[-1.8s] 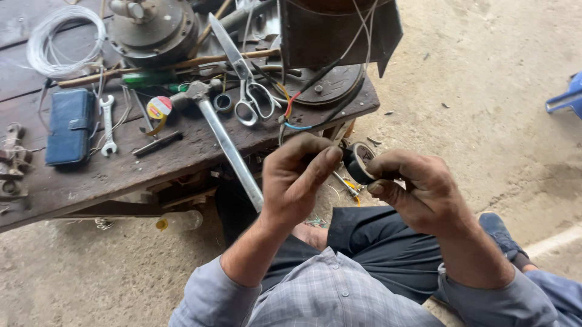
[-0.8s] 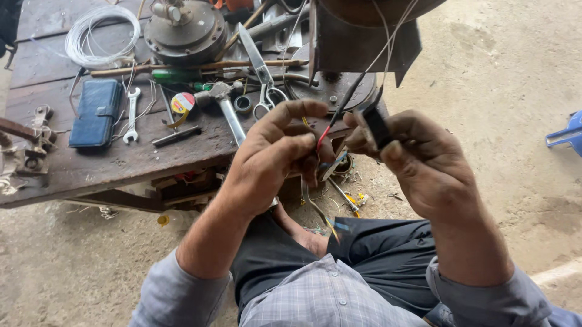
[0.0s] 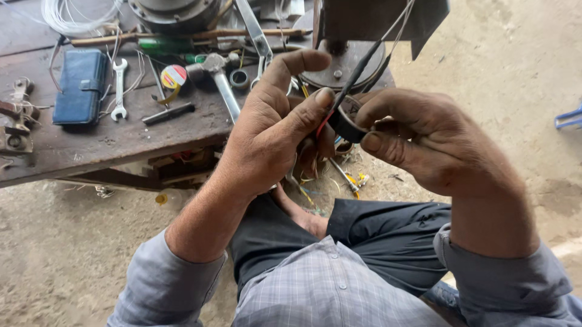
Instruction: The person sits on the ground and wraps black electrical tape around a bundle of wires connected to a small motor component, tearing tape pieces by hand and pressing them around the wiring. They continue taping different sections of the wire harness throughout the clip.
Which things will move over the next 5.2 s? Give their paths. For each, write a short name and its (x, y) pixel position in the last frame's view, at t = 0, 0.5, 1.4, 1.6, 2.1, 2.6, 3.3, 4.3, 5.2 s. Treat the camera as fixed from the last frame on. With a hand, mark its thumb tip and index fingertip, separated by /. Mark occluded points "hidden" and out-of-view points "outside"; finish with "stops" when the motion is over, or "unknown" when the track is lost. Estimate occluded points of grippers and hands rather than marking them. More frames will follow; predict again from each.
black electrical tape roll: (348, 121) (360, 140) (345, 138) (341, 138) (301, 119) (375, 145) hidden hidden (337, 75)
wire harness with red, yellow and blue leads: (321, 128) (345, 110) (320, 122) (311, 124) (313, 112) (345, 121) (374, 101) (369, 75) (349, 64)
left hand: (322, 97)/(323, 62) (341, 122)/(333, 112) (309, 122)/(321, 114) (300, 128)/(306, 121) (306, 133)/(303, 120) (331, 134)/(328, 120) (332, 132)/(331, 112) (339, 116)/(338, 93) (323, 103)/(324, 82)
right hand: (369, 144)/(362, 132) (376, 165)/(368, 153) (339, 113)/(329, 76) (349, 134)/(331, 106) (345, 136)/(331, 117) (368, 110)/(347, 102) (349, 83)/(331, 70) (355, 46)/(346, 35) (377, 99)/(371, 47)

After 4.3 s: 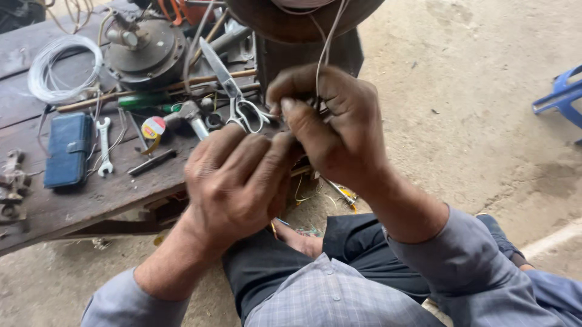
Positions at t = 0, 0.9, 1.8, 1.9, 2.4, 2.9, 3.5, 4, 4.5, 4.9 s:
black electrical tape roll: hidden (281, 121) (322, 140) (317, 140) (246, 109) (290, 101) (307, 114) (290, 131) (317, 109) (328, 125)
wire harness with red, yellow and blue leads: (314, 114) (295, 106) (292, 118) (294, 116) (273, 160) (305, 158) (286, 133) (295, 102) (288, 113) (296, 102)
left hand: (291, 154)/(285, 136) (277, 144)/(273, 127) (279, 127)/(277, 106) (286, 130)/(286, 105) (268, 140)/(264, 126) (307, 132)/(303, 150) (292, 132)/(291, 130) (286, 134)/(286, 100) (290, 117)/(288, 103) (293, 115)/(286, 99)
right hand: (290, 96)/(284, 86) (316, 138)/(308, 91) (318, 119)/(302, 111) (340, 120)/(317, 118) (325, 113)/(319, 85) (452, 99)/(425, 84) (321, 115)/(294, 92) (342, 145)/(302, 121) (320, 92)/(292, 72) (317, 99)/(306, 90)

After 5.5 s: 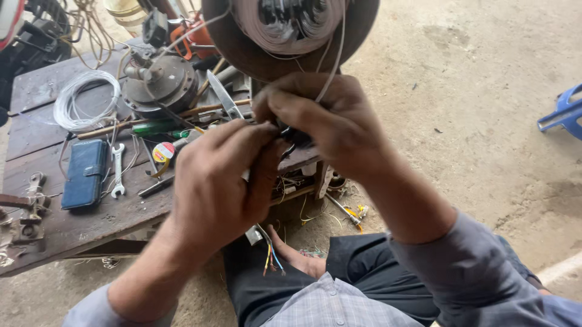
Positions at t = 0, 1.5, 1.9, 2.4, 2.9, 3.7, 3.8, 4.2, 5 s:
black electrical tape roll: (300, 136) (263, 109) (272, 131) (305, 92) (322, 146) (297, 155) (303, 156) (271, 131) (301, 179)
wire harness with red, yellow and blue leads: (282, 134) (290, 122) (200, 130) (227, 161) (202, 146) (200, 160) (208, 159) (214, 173) (221, 171)
left hand: (279, 149)/(278, 134) (283, 148)/(276, 129) (276, 147)/(265, 130) (302, 153)/(254, 93) (305, 148)/(303, 125) (287, 142)/(277, 120) (291, 143)/(281, 117) (258, 167)/(239, 98) (292, 165)/(304, 163)
right hand: (278, 100)/(263, 111) (298, 114)/(289, 103) (284, 159)/(271, 121) (333, 107)/(332, 93) (299, 117)/(296, 110) (309, 135)/(301, 119) (307, 133)/(304, 124) (294, 137)/(302, 120) (303, 142)/(296, 135)

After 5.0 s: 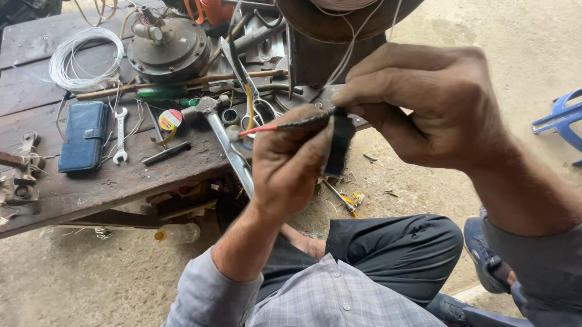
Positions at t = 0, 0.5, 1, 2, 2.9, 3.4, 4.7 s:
black electrical tape roll: (337, 145) (324, 100) (313, 130) (315, 109) (321, 109) (326, 157) (312, 152)
wire harness with red, yellow and blue leads: (257, 130) (274, 143) (269, 129) (271, 136) (277, 127) (294, 139) (278, 128)
left hand: (330, 130)/(341, 130) (328, 141)/(312, 75) (314, 135)/(332, 114) (292, 134)/(324, 113) (288, 139)/(308, 102) (315, 147)/(317, 120) (297, 162)/(295, 110)
right hand: (347, 104)/(342, 96) (334, 101)/(359, 93) (342, 125)/(343, 105) (339, 136)/(350, 115) (332, 143)/(340, 117) (336, 141)/(332, 129) (328, 136)/(325, 116)

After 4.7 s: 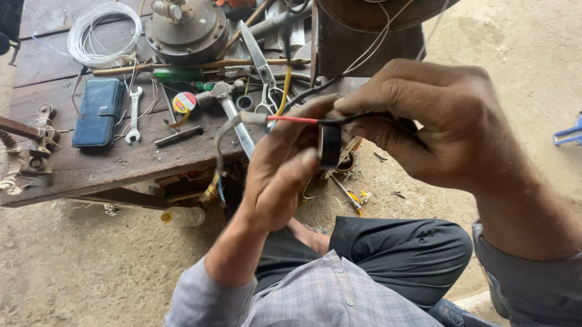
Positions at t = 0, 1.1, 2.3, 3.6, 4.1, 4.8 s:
black electrical tape roll: (329, 146) (324, 140) hidden (340, 99) stops
wire harness with red, yellow and blue leads: (293, 119) (334, 127) (310, 116) (306, 121) stops
small strip of yellow tape: (181, 120) (181, 120) (181, 120) (185, 119) (332, 186) (376, 226)
left hand: (313, 156)/(316, 102) (322, 136)/(334, 111) (320, 119)/(309, 112) (193, 122)/(182, 116) (331, 201)/(332, 192) (364, 222)/(365, 225)
right hand: (350, 131)/(349, 110) (342, 138)/(346, 102) (345, 81)/(348, 71) (308, 234)/(309, 225) (344, 211)/(340, 191) (379, 232)/(373, 232)

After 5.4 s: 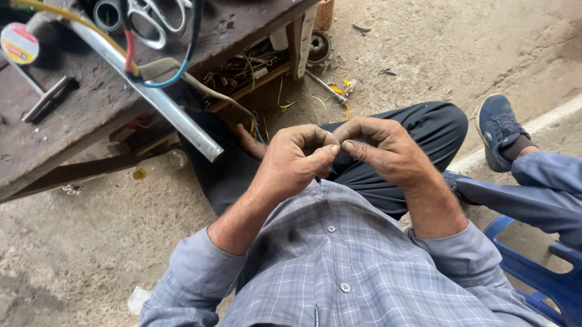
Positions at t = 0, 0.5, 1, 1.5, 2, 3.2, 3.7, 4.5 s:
small strip of yellow tape: (340, 145) (347, 143) (351, 149) (351, 154) (348, 148) (365, 134) (386, 132) (385, 120)
left hand: (336, 148)/(338, 150) (340, 144)/(342, 146) (345, 150)/(347, 153) (342, 159)/(346, 159) (339, 151)/(344, 152) (356, 139)/(358, 141) (371, 136)/(377, 138) (376, 126)/(376, 128)
right hand: (346, 148)/(339, 143) (355, 140)/(346, 133) (360, 145)/(356, 132) (361, 154)/(365, 139) (356, 145)/(360, 130) (373, 134)/(383, 109) (394, 127)/(402, 105) (393, 121)/(409, 99)

